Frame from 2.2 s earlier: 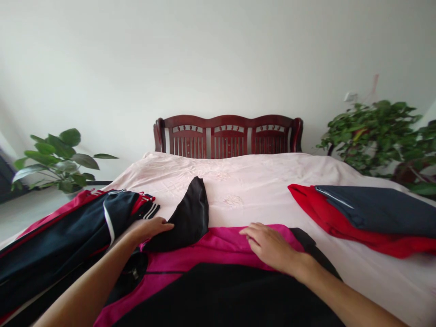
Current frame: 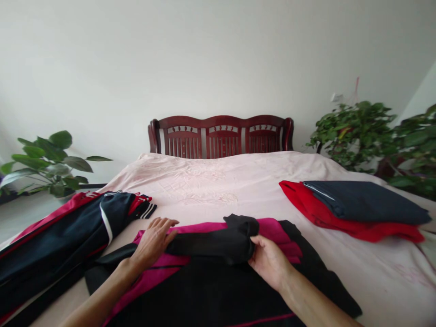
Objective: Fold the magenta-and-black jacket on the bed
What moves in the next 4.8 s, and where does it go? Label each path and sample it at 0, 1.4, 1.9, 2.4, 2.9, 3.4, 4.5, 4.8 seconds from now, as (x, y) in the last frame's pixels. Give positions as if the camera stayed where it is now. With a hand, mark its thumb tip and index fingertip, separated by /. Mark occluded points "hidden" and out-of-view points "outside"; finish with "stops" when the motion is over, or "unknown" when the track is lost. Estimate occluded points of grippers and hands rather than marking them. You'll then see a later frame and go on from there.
magenta-and-black jacket: (215, 272) (222, 273) (223, 277) (229, 281) (221, 281) (224, 284) (215, 283) (217, 280)
left hand: (178, 233)/(180, 227) (184, 220)/(186, 219) (202, 252)/(205, 255) (193, 238)/(192, 245) (168, 253)/(172, 235) (183, 251)/(191, 247) (195, 259)/(211, 245) (197, 255)/(204, 251)
right hand: (248, 237)/(249, 234) (303, 218)/(305, 216) (296, 211)/(301, 212) (304, 222)/(299, 214) (269, 246)/(264, 232) (255, 245)/(244, 239) (224, 269)/(212, 256) (237, 265)/(231, 252)

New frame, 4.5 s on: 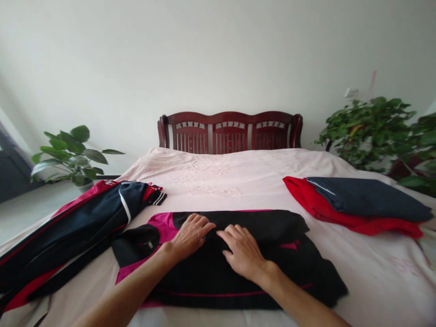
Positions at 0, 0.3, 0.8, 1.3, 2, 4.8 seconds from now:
left hand: (201, 238)/(216, 228) (203, 236)/(209, 234) (217, 229)/(214, 216) (197, 230)/(195, 217) (157, 272)/(155, 253) (259, 216)/(269, 212)
right hand: (226, 247)/(217, 236) (238, 245)/(233, 235) (261, 222)/(259, 210) (269, 218)/(268, 210) (224, 244)/(224, 226) (276, 218)/(268, 211)

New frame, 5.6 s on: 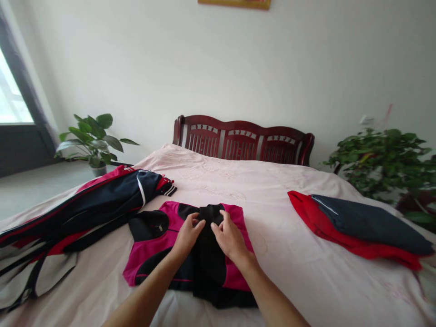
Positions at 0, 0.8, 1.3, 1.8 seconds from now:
left hand: (204, 219)/(199, 214) (216, 212)/(213, 218) (231, 217)/(231, 214) (222, 211)/(224, 207)
right hand: (214, 223)/(219, 211) (217, 212)/(218, 201) (191, 259)/(194, 238) (223, 290)/(210, 259)

